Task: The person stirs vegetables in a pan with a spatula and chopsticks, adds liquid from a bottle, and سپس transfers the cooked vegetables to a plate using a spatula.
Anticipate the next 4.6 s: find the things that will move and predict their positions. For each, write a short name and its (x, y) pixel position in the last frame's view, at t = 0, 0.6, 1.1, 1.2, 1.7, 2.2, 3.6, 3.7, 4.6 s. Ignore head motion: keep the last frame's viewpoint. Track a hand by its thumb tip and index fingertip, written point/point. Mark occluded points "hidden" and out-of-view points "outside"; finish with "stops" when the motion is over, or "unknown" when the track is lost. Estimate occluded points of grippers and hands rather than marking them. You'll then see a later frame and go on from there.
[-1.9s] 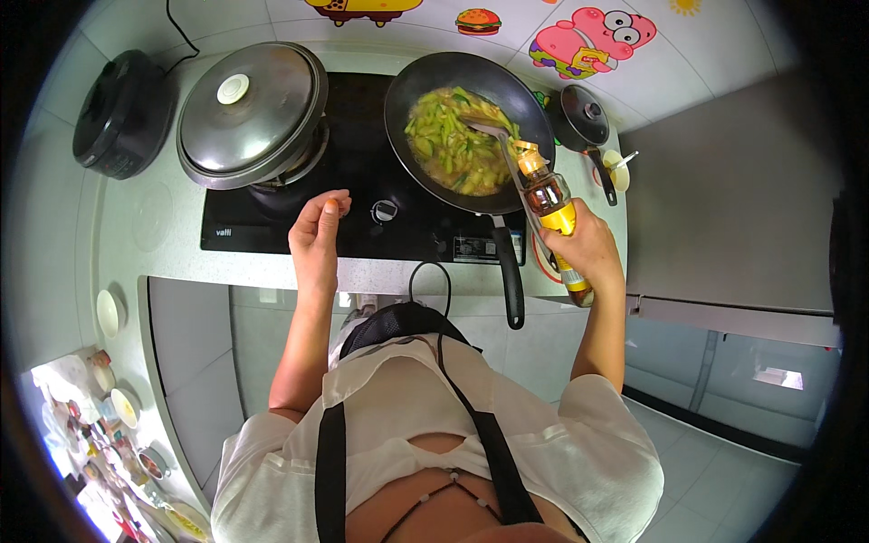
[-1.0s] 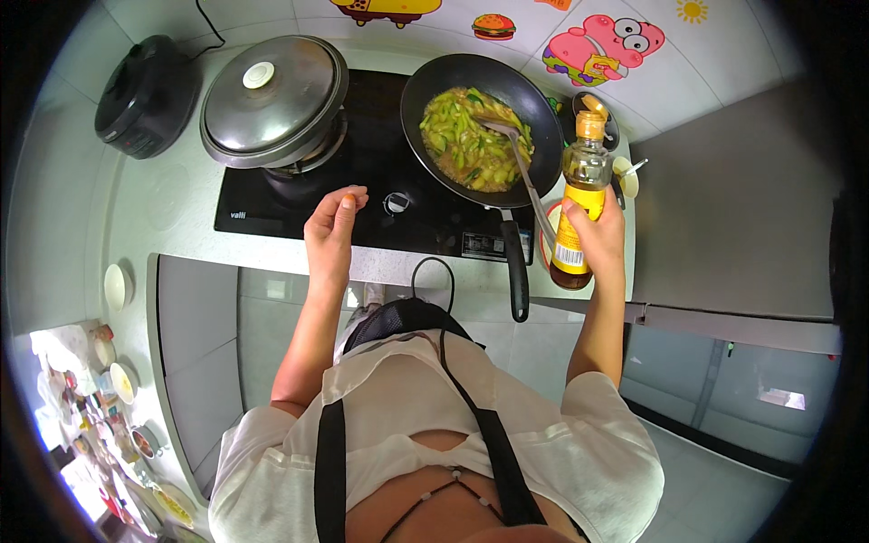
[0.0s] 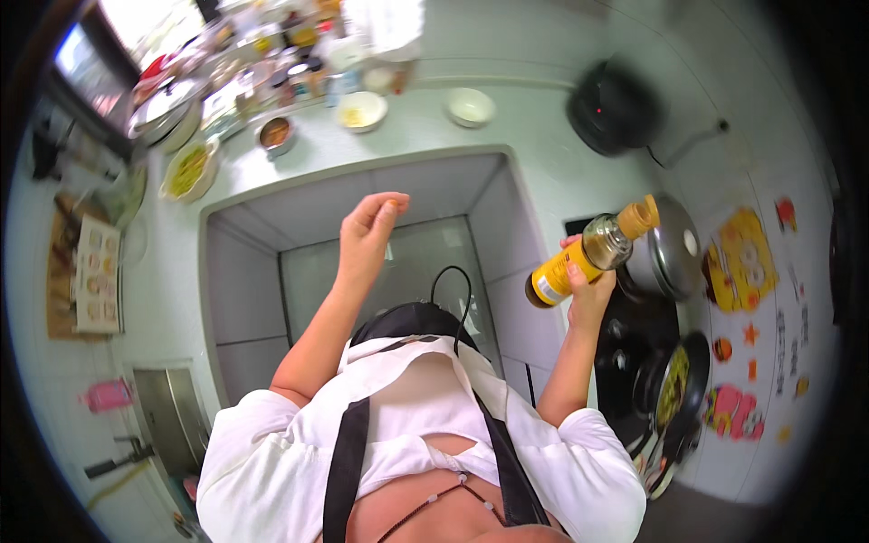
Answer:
yellow-labeled glass bottle: (587, 257) (419, 95) (396, 81) (396, 81) (397, 80) (397, 80) (398, 61) (389, 60) (402, 63)
white patterned sheet: (394, 20) (394, 20) (394, 20) (394, 20) (394, 20) (394, 20) (394, 20) (394, 20) (355, 9)
left hand: (393, 205)/(405, 201) (252, 185)/(260, 180) (263, 138)/(271, 136) (270, 132)/(277, 131) (278, 124)/(285, 123) (290, 125)/(298, 125) (270, 118)/(278, 117) (267, 112)/(275, 111) (350, 48)/(356, 35)
right hand: (572, 263)/(581, 240) (414, 108)/(426, 93) (394, 99)/(401, 84) (394, 98)/(401, 82) (407, 79)/(413, 45) (409, 74)/(419, 43) (391, 65)/(412, 44) (385, 61)/(403, 41) (395, 67)/(422, 47)

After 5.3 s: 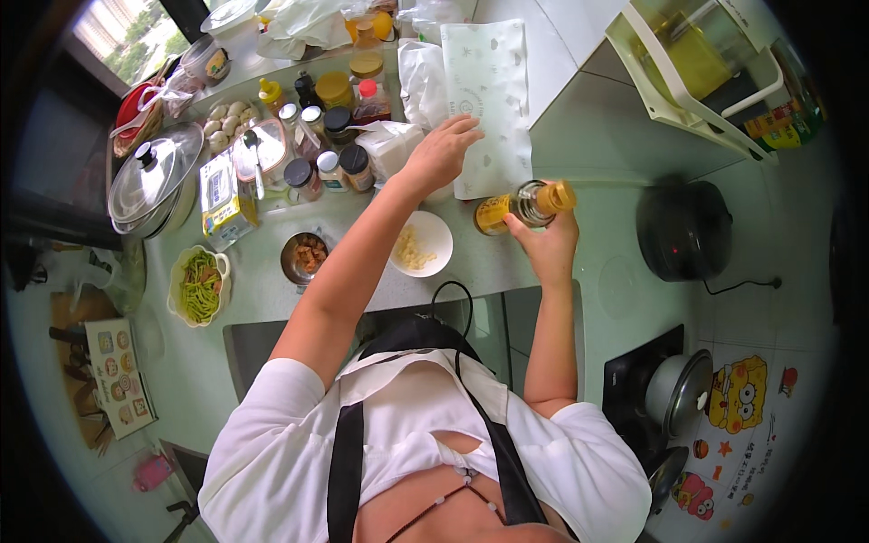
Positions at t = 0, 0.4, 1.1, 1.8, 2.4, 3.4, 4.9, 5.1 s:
yellow-labeled glass bottle: (520, 208) (518, 156) (529, 153) (534, 167) (549, 181) (545, 200) (480, 175) (416, 128)
white tissue pack: (395, 147) (411, 146) (410, 151) (406, 97) (477, 38) (467, 66) stops
white plastic bag: (424, 83) (424, 83) (424, 83) (424, 83) (424, 83) (393, 97) hidden hidden
left hand: (456, 146)/(479, 134) (401, 139)/(406, 118) (404, 156)/(398, 148) (383, 93)/(375, 86) (471, 83)/(471, 73) (408, 108)/(378, 70) (319, 170)/(319, 160) (314, 195)/(314, 187)
right hand: (510, 218)/(541, 188) (509, 159)/(541, 139) (518, 152)/(553, 133) (527, 169)/(559, 145) (539, 184)/(570, 161) (537, 201)/(571, 176) (475, 181)/(518, 142) (410, 130)/(447, 99)

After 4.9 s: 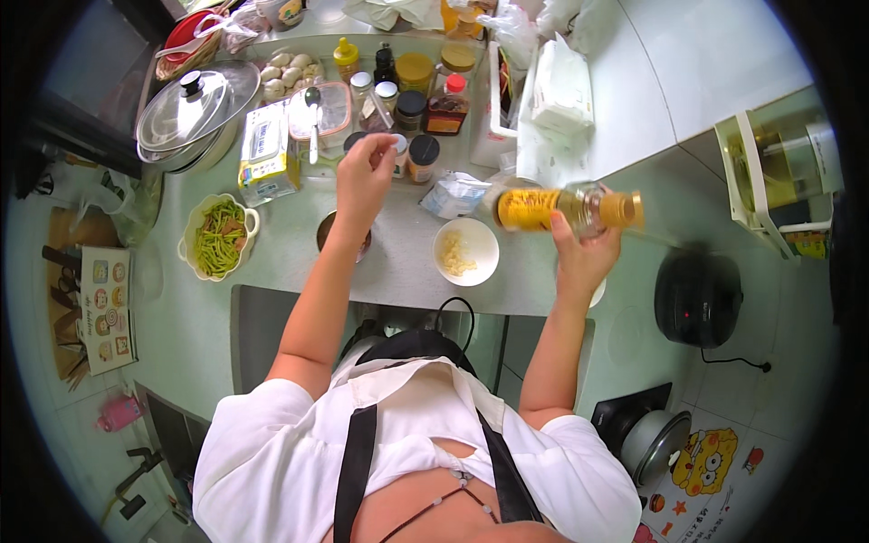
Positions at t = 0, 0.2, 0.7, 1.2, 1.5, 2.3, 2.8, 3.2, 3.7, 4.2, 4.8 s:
yellow-labeled glass bottle: (562, 209) (514, 143) (468, 121) (453, 127) (453, 127) (453, 127) (453, 127) hidden hidden hidden hidden
metal spatula: hidden hidden hidden hidden hidden outside outside outside outside (604, 541) outside
left hand: (390, 150)/(391, 140) (378, 175)/(379, 167) (351, 209)/(352, 199) (354, 214)/(358, 206) (374, 243)/(381, 235) (509, 493)/(514, 491) (529, 514)/(532, 513) (552, 521)/(553, 520) (553, 523)/(555, 521) (535, 531)/(537, 528) (540, 532)/(542, 529)
right hand: (554, 213)/(601, 187) (507, 143)/(547, 123) (455, 120)/(482, 104) (467, 141)/(506, 128) (537, 337)/(541, 325) outside outside outside outside outside outside

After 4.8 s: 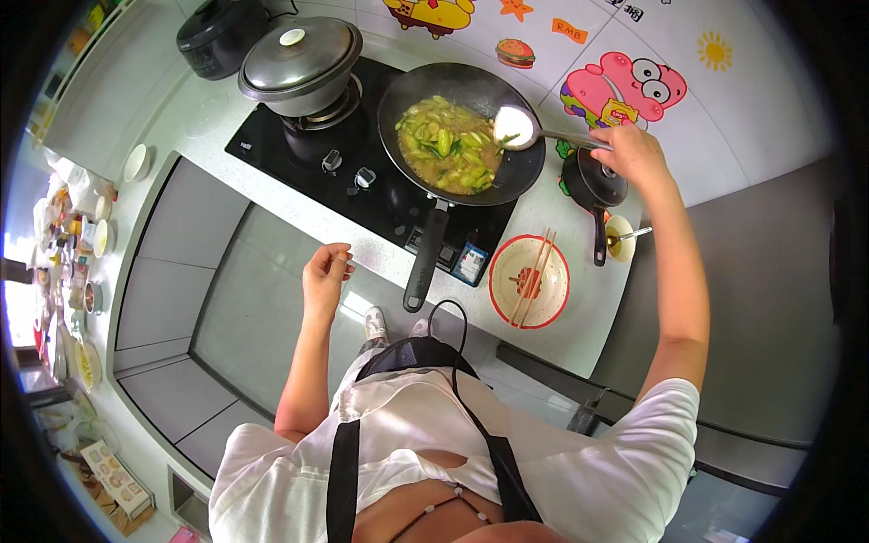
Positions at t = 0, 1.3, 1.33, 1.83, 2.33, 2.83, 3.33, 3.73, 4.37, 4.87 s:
metal spatula: (557, 136) (554, 131) (553, 136) (492, 147) (549, 126) (485, 157) (528, 198) (529, 208) (506, 140) (531, 183)
left hand: (343, 255)/(349, 249) (330, 253)/(336, 249) (328, 254)/(335, 250) (313, 260)/(319, 256) (322, 254)/(329, 249) (340, 236)/(343, 232) (384, 179)/(369, 166) (372, 178)/(369, 170) (350, 217)/(350, 212) (342, 238)/(342, 231)
right hand: (599, 156)/(598, 138) (603, 148)/(598, 129) (602, 152)/(597, 136) (537, 165)/(537, 161) (585, 149)/(593, 137) (553, 201)/(526, 177) (544, 278)/(555, 248) (544, 285)/(555, 256) (522, 188)/(527, 167) (583, 235)/(575, 208)

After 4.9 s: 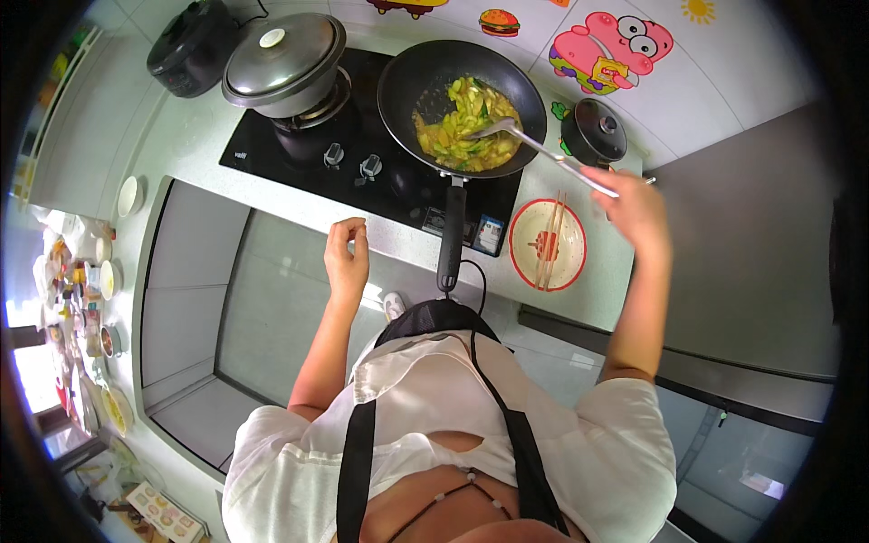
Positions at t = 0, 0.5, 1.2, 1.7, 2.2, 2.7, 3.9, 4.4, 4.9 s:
metal spatula: (543, 151) (541, 125) (517, 91) (493, 80) (558, 157) (537, 139) (517, 128) (514, 152) (535, 131)
right hand: (598, 195)/(588, 170) (597, 152)/(584, 132) (567, 128)/(561, 111) (527, 106)/(524, 100) (615, 184)/(608, 166) (593, 163)/(588, 147) (569, 146)/(565, 160) (572, 183)/(564, 177) (574, 159)/(567, 155)

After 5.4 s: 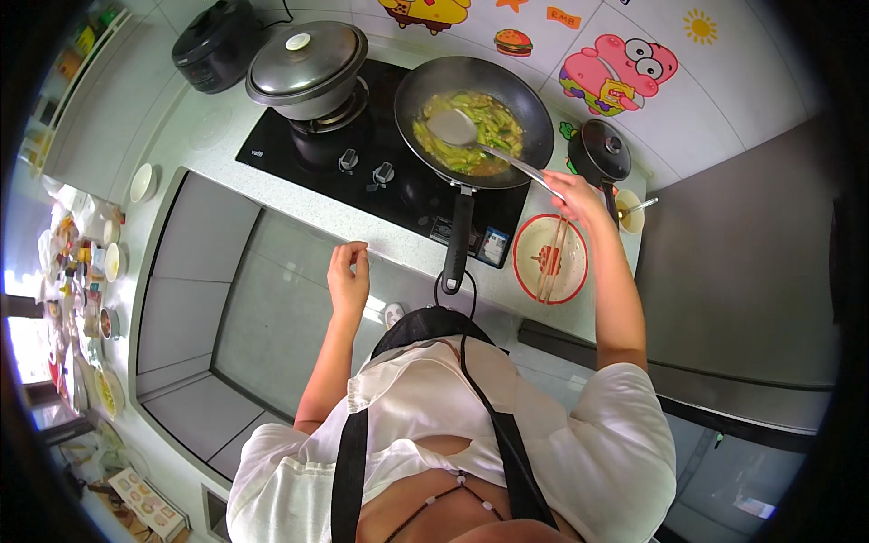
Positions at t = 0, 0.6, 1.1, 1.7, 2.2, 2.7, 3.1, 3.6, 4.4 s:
metal spatula: (502, 156) (573, 147) (553, 139) (533, 158) (517, 114) (517, 168) (534, 144) (509, 139) (528, 170)
left hand: (362, 252)/(362, 247) (369, 250)/(369, 245) (364, 256)/(363, 252) (356, 259)/(356, 254) (348, 266)/(348, 262) unknown
right hand: (547, 176)/(541, 173) (628, 188)/(615, 167) (631, 154)/(606, 148) (607, 167)/(584, 148) (561, 134)/(554, 126) (568, 204)/(565, 188) (573, 178)/(573, 168) (545, 160)/(545, 150) (560, 203)/(562, 195)

